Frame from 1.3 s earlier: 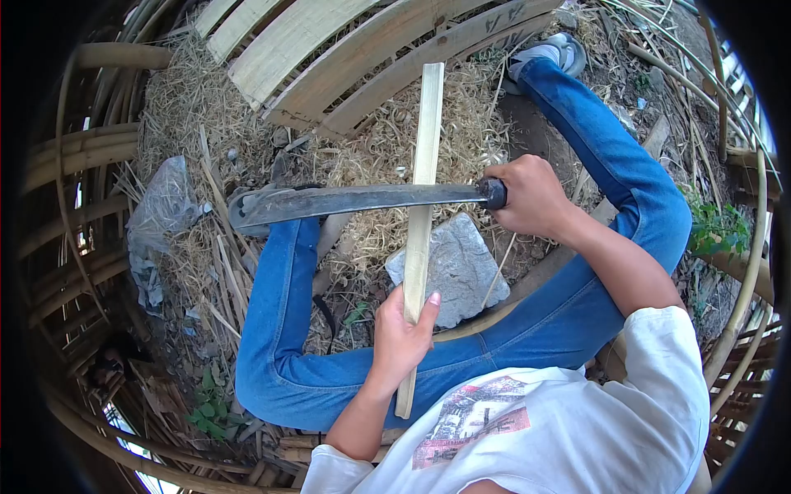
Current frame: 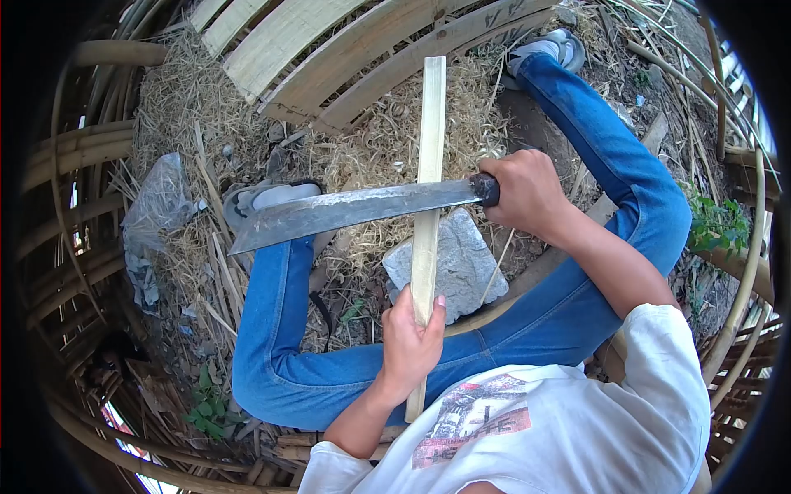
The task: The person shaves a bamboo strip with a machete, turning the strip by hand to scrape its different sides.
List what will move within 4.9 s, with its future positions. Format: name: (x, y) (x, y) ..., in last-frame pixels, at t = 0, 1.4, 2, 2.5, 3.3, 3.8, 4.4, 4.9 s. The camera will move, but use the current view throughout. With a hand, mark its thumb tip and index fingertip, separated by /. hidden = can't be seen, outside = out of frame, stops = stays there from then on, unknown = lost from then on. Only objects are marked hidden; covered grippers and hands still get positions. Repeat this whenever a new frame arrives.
machete with dark handle: (373, 204) (379, 193) (408, 138) (382, 169) (445, 44) (399, 138) (475, 42) (399, 115)
pale bamboo strip: (425, 237) (433, 246) (426, 249) (416, 235) (450, 243) (446, 249) (445, 247) (441, 244)
left hand: (441, 297)/(435, 299) (438, 312)/(433, 305) (431, 316)/(424, 316) (428, 308)/(412, 296) (434, 326)/(425, 318) (435, 330)/(429, 315) (427, 333)/(419, 321) (433, 325)/(424, 312)
right hand: (493, 194)/(492, 183) (496, 181)/(495, 167) (523, 147)/(525, 134) (507, 168)/(510, 155) (563, 113)/(565, 95) (522, 154)/(519, 137) (566, 105)/(571, 91) (524, 152)/(523, 142)

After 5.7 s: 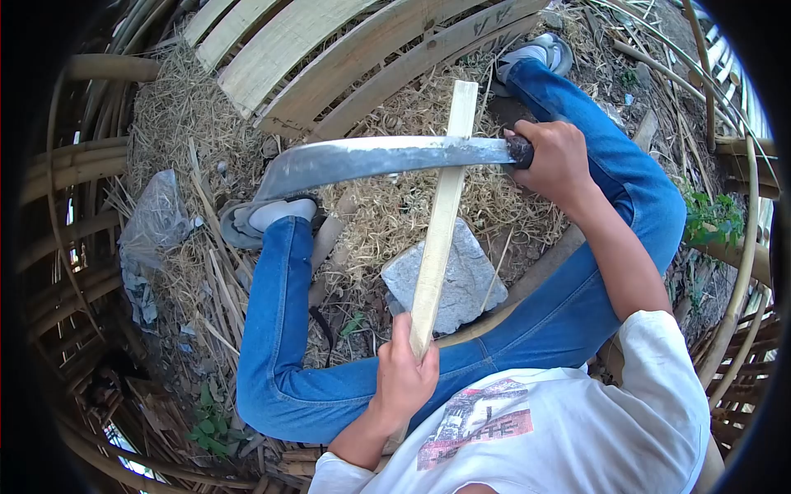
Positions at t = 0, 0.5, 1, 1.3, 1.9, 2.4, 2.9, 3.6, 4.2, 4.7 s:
machete with dark handle: (398, 154) (462, 45) (399, 120) (370, 189) (387, 210) (403, 150) (419, 110) (431, 93) (427, 38) (360, 235)
pale bamboo strip: (435, 259) (441, 256) (438, 253) (436, 250) (432, 249) (435, 251) (435, 256) (434, 257) (416, 251) (420, 253)
left hand: (430, 336)/(421, 325) (425, 348)/(415, 327) (439, 332)/(424, 323) (450, 340)/(430, 337) (443, 338)/(428, 333) (443, 348)/(428, 344) (445, 347)/(427, 343) (439, 349)/(426, 340) (428, 334)/(416, 333) (430, 334)/(418, 331)
right hand: (518, 157)/(521, 141) (563, 102)/(566, 89) (526, 150)/(525, 142) (509, 179)/(511, 169) (501, 171)/(510, 166) (523, 142)/(532, 133) (542, 128)/(545, 111) (553, 118)/(554, 98) (537, 118)/(548, 122) (487, 209)/(486, 199)

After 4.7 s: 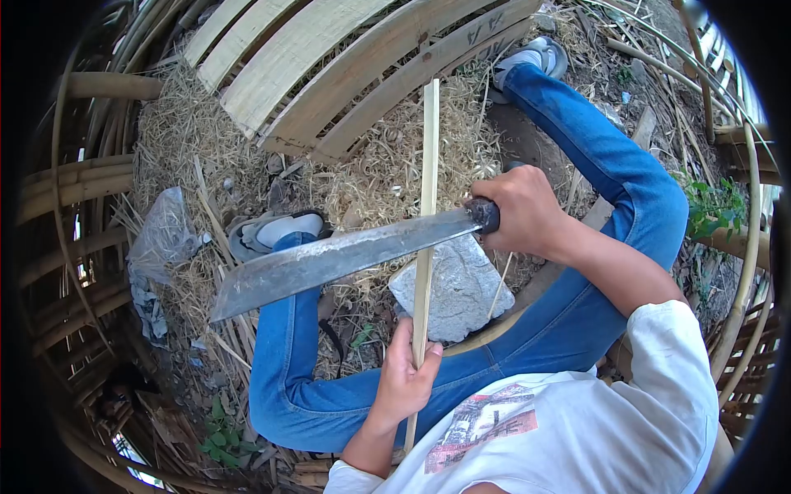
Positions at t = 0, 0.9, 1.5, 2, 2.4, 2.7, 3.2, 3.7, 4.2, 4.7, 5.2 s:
machete with dark handle: (365, 248) (409, 110) (412, 77) (359, 246) (367, 235) (376, 183) (434, 74) (392, 98) (382, 157) (365, 236) (371, 244)
pale bamboo strip: (424, 264) (430, 277) (415, 274) (420, 270) (420, 270) (421, 272) (438, 279) (434, 276) (428, 276) (422, 269) (421, 272)
left hand: (437, 343)/(424, 340) (445, 367)/(425, 357) (438, 352)/(419, 349) (441, 345)/(426, 340) (439, 350)/(422, 344) (440, 356)/(422, 348) (444, 362)/(429, 355) (440, 352)/(429, 347) (435, 346)/(425, 340) stops
right hand: (487, 218)/(486, 208) (533, 141)/(526, 120) (511, 136)/(520, 136) (479, 230)/(477, 221) (483, 214)/(483, 203) (496, 178)/(496, 169) (537, 119)/(535, 105) (497, 165)/(516, 165) (487, 201)/(506, 199) (487, 223)/(483, 216) (487, 222)/(486, 203)

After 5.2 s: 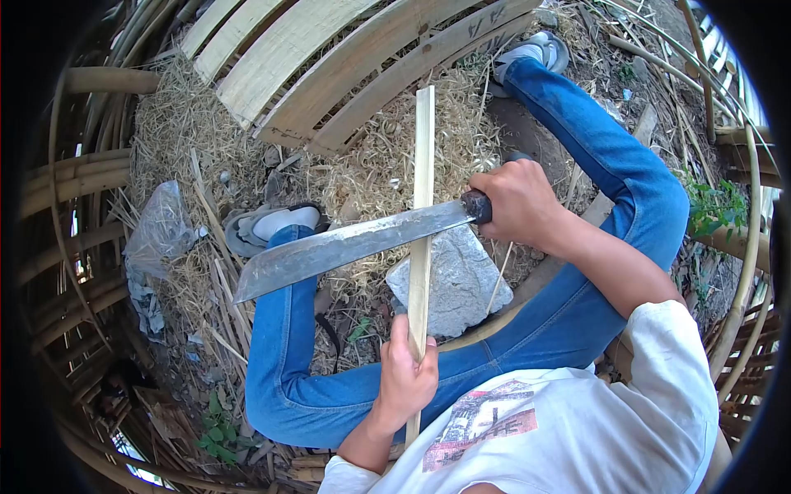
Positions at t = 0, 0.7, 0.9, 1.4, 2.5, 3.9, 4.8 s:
machete with dark handle: (368, 237) (403, 103) (403, 98) (468, 28) (373, 227) (463, 31) (366, 240)
pale bamboo strip: (419, 266) (436, 265) (433, 267) (422, 255) (428, 261) stops
left hand: (431, 338)/(419, 339) (441, 350)/(427, 348) (435, 351)/(424, 348) (432, 353)/(419, 355) (451, 353)/(432, 349) (454, 357)/(435, 357) (457, 356)/(439, 346)
right hand: (487, 215)/(485, 196) (526, 137)/(524, 127) (524, 137)/(520, 122) (542, 96)/(548, 97) (494, 204)/(494, 189) (541, 99)/(546, 97) (491, 215)/(490, 200)

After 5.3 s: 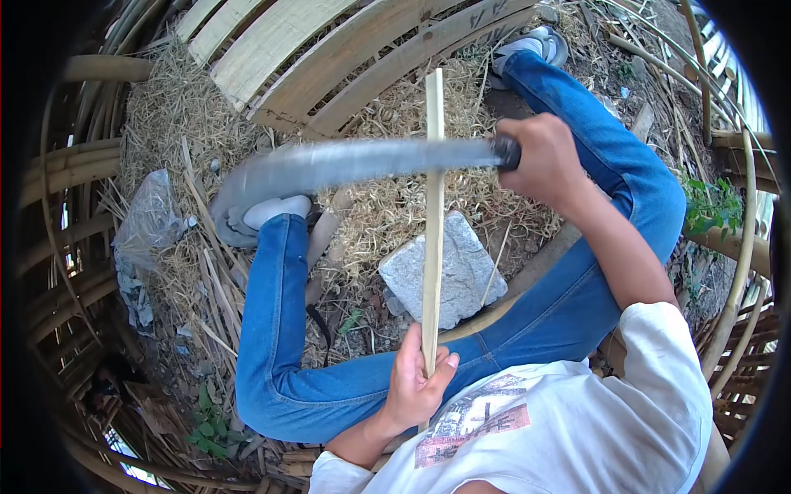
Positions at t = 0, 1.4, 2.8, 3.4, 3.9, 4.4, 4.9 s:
machete with dark handle: (377, 158) (402, 104) (357, 233) (357, 263) (363, 263) (370, 157) (404, 98)
pale bamboo strip: (433, 251) (460, 253) (427, 246) (427, 247) (421, 254) (430, 255) (440, 259)
left hand: (457, 356)/(438, 345) (464, 365)/(449, 360) (443, 330)/(447, 317) (442, 328)/(438, 324) (439, 328)/(432, 326) (444, 336)/(439, 328) (449, 342)/(443, 328)
right hand: (503, 156)/(504, 143) (538, 135)/(536, 118) (483, 213)/(483, 203) (478, 234)/(482, 224) (476, 224)/(468, 203) (493, 169)/(492, 155) (518, 133)/(512, 115)

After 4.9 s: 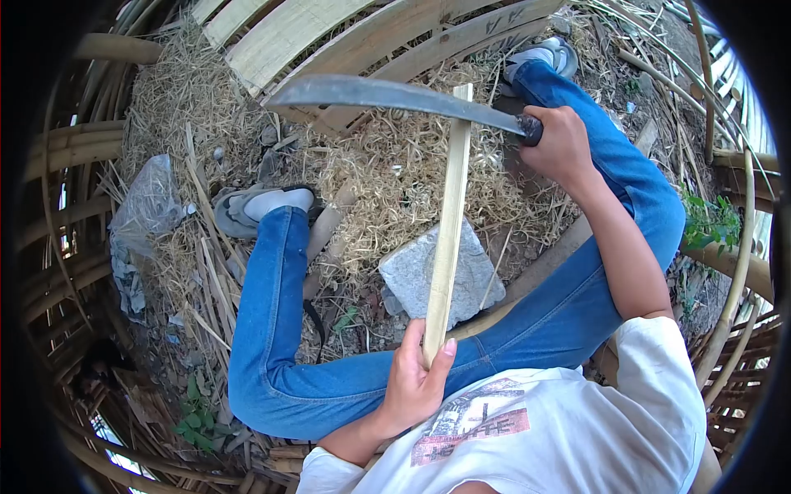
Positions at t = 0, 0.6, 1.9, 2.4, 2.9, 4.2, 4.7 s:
machete with dark handle: (418, 98) (471, 29) (463, 29) (372, 258) (379, 256) (411, 50) (364, 251)
pale bamboo strip: (445, 259) (460, 254) (448, 256) (431, 243) (429, 244) (435, 252) (448, 253)
right hand: (528, 140)/(524, 122) (568, 98)/(571, 87) (545, 104)/(554, 106) (490, 233)/(490, 223) (496, 219)/(496, 205) (515, 138)/(528, 140) (487, 222)/(489, 207)

